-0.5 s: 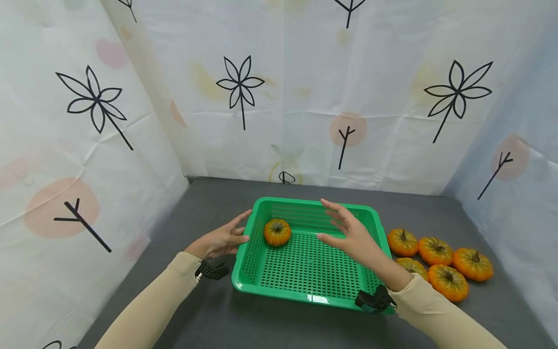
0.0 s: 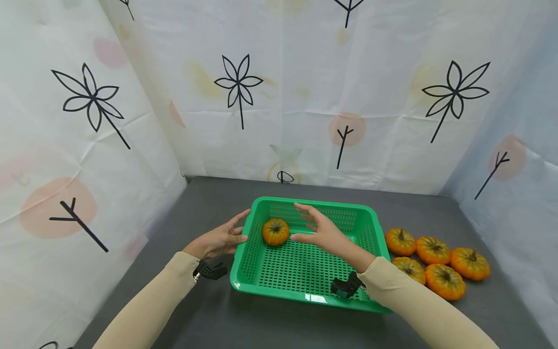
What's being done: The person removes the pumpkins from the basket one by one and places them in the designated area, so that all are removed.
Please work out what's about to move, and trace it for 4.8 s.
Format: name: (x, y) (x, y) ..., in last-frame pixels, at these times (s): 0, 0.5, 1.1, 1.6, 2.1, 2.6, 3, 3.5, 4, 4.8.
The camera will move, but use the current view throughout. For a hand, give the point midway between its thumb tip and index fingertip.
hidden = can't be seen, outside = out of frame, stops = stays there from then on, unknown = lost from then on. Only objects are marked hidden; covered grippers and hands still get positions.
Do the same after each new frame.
small orange pumpkin: (276, 232) (276, 232) (276, 232) (276, 232) (276, 231) (276, 233) (276, 234) (278, 234) (284, 222) (310, 208)

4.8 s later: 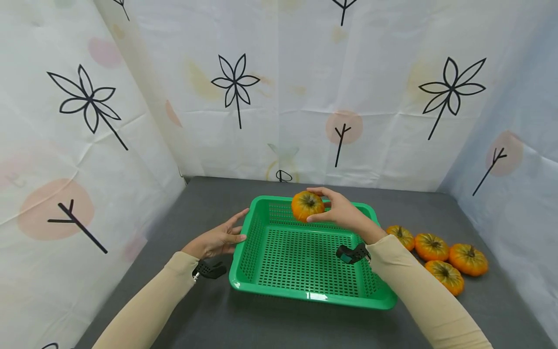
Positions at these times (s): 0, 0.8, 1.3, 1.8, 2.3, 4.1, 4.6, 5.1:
small orange pumpkin: (308, 207) (353, 205) (388, 213) (420, 234) (449, 253) (489, 295) stops
right hand: (305, 205) (351, 203) (389, 210) (423, 229) (454, 244) (499, 293) (496, 292) (494, 291)

